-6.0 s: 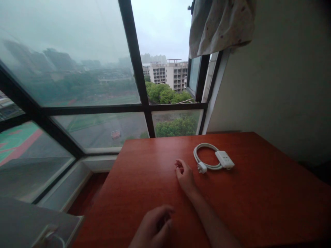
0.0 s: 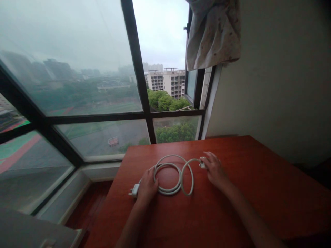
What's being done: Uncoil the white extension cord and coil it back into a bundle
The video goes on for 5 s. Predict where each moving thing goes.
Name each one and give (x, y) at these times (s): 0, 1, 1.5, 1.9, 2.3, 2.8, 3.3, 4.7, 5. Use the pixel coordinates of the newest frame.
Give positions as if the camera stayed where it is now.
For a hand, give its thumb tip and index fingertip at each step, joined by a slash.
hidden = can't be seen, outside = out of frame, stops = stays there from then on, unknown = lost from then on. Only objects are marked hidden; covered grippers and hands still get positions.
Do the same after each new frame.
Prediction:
white extension cord: (173, 176) (182, 185) (184, 192) (184, 190) (184, 192) (183, 182) (184, 169) stops
left hand: (156, 179)/(156, 167) (194, 208)/(201, 199) (209, 236)/(214, 228) (207, 224)/(207, 221) (189, 182)/(189, 182) (171, 172)/(172, 166) (174, 154)/(171, 144) (182, 150)/(180, 151) (183, 152)/(182, 150)
right hand: (210, 167)/(201, 159) (226, 171)/(220, 165) (224, 175)/(218, 163) (212, 161)/(209, 165) (202, 174)/(200, 174) (225, 145)/(223, 152) (218, 139)/(213, 141) (188, 142)/(185, 134) (189, 148)/(181, 136)

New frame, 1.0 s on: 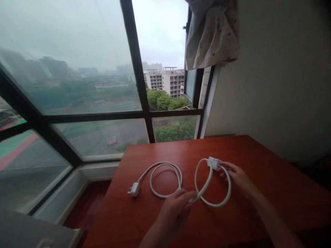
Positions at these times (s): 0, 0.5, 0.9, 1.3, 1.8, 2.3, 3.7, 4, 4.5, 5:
white extension cord: (181, 184) (182, 191) (183, 189) (183, 190) (182, 181) (183, 168) (180, 168) (181, 168) (179, 167) (177, 167)
left hand: (193, 206)/(199, 197) (207, 233)/(212, 226) (205, 222)/(205, 219) (188, 181)/(188, 181) (170, 171)/(171, 165) (173, 153)/(170, 143) (181, 149)/(179, 149) (182, 151)/(181, 149) (160, 146)/(161, 143) (130, 141)/(132, 134)
right hand: (224, 170)/(218, 164) (222, 174)/(216, 162) (210, 159)/(207, 163) (200, 173)/(199, 173) (224, 144)/(222, 150) (216, 138)/(212, 140) (187, 141)/(184, 134) (188, 147)/(180, 135) (202, 136)/(199, 133) (230, 137)/(227, 135)

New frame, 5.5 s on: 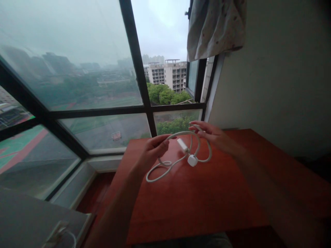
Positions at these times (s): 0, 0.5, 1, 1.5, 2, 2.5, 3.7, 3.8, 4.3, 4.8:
white extension cord: (180, 154) (178, 165) (182, 163) (186, 159) (186, 163) (187, 160) (184, 161) (182, 160) (178, 166) (178, 164)
left hand: (170, 142)/(174, 138) (182, 147)/(180, 138) (182, 146)/(183, 144) (179, 147)/(179, 148) (176, 149)/(181, 151) (173, 148)/(177, 147) (171, 150)/(169, 154) (169, 148)/(168, 153) stops
right hand: (198, 133)/(191, 124) (184, 153)/(175, 134) (191, 149)/(189, 149) (190, 134)/(194, 134) (195, 140)/(196, 139) (196, 137)/(195, 138) (196, 138)/(194, 137) (198, 140)/(193, 135) (195, 140)/(195, 130) (200, 134)/(199, 128)

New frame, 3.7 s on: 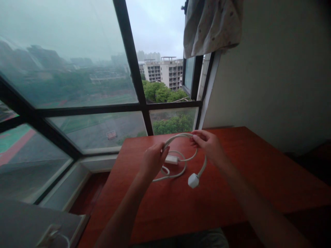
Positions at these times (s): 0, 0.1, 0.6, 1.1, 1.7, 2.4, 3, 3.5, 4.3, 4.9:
white extension cord: (180, 159) (179, 159) (174, 164) (175, 162) (170, 165) (169, 170) (167, 165) (172, 162) (179, 163) (172, 163)
left hand: (167, 148)/(166, 153) (165, 147)/(164, 152) (163, 144)/(162, 150) (165, 145)/(163, 151) (157, 141)/(161, 143) (150, 154)/(144, 159) (196, 177)/(195, 179) (142, 142)/(145, 150) (115, 150)/(117, 153) (153, 155)/(156, 159)
right hand: (192, 137)/(191, 135) (194, 139)/(190, 133) (192, 139)/(191, 128) (196, 132)/(196, 127) (194, 144)/(185, 154) (199, 164)/(196, 166) (191, 153)/(187, 159) (193, 168)/(190, 168) (220, 153)/(220, 156) (185, 166)/(186, 155)

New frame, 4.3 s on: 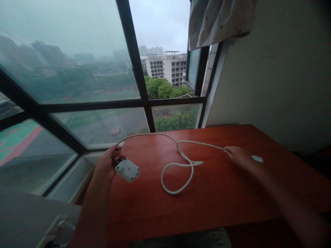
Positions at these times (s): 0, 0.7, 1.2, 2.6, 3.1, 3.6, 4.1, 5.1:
white extension cord: (181, 160) (175, 160) (176, 160) (184, 162) (185, 158) (183, 152) (180, 157) (177, 157)
left hand: (117, 146)/(118, 149) (155, 152)/(158, 156) (159, 157)/(162, 160) (179, 160)/(180, 161) (185, 163)/(187, 165) (167, 168)/(167, 171) (170, 150)/(172, 146) (167, 152)/(170, 150)
right hand: (224, 150)/(223, 153) (188, 163)/(189, 152) (192, 156)/(189, 152) (192, 162)/(190, 156) (195, 154)/(194, 160) (195, 152)/(196, 155) (185, 171)/(179, 165) (185, 160)/(186, 171)

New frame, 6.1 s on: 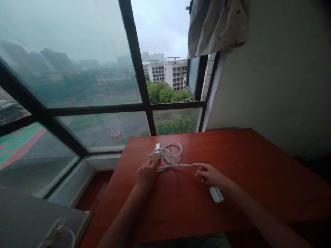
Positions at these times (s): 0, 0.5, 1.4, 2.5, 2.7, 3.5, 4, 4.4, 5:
left hand: (154, 166)/(157, 164) (158, 153)/(160, 150) (158, 152)/(159, 155) (163, 155)/(160, 160) (165, 157)/(162, 162) (162, 156)/(160, 162) (167, 159)/(167, 158) (170, 160)/(169, 159) (178, 159)/(172, 153)
right hand: (195, 172)/(191, 166) (188, 166)/(183, 163) (181, 172)/(183, 177) (170, 158)/(172, 160) (171, 158)/(173, 161) (173, 170)/(171, 173) (171, 162)/(166, 162) (188, 150)/(186, 149) (179, 149)/(178, 146)

